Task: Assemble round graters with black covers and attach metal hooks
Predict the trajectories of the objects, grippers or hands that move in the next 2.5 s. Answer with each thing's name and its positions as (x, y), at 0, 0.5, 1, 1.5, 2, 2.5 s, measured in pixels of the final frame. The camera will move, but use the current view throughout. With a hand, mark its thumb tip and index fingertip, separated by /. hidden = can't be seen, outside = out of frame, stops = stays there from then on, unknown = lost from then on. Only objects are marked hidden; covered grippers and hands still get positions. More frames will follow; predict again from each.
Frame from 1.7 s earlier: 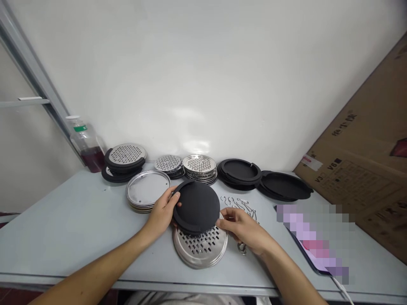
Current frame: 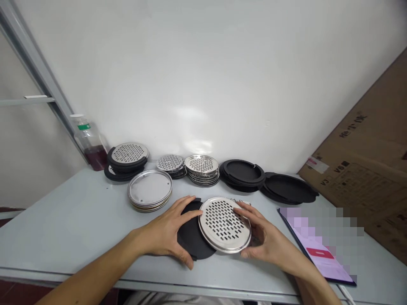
round perforated metal grater: (225, 225) (213, 229) (208, 227) (208, 227) (204, 227) (203, 227)
right hand: (241, 253)/(234, 209) (229, 262)/(224, 214) (221, 265)/(216, 211) (222, 259)/(217, 212) (209, 262)/(207, 218) (215, 254)/(212, 217)

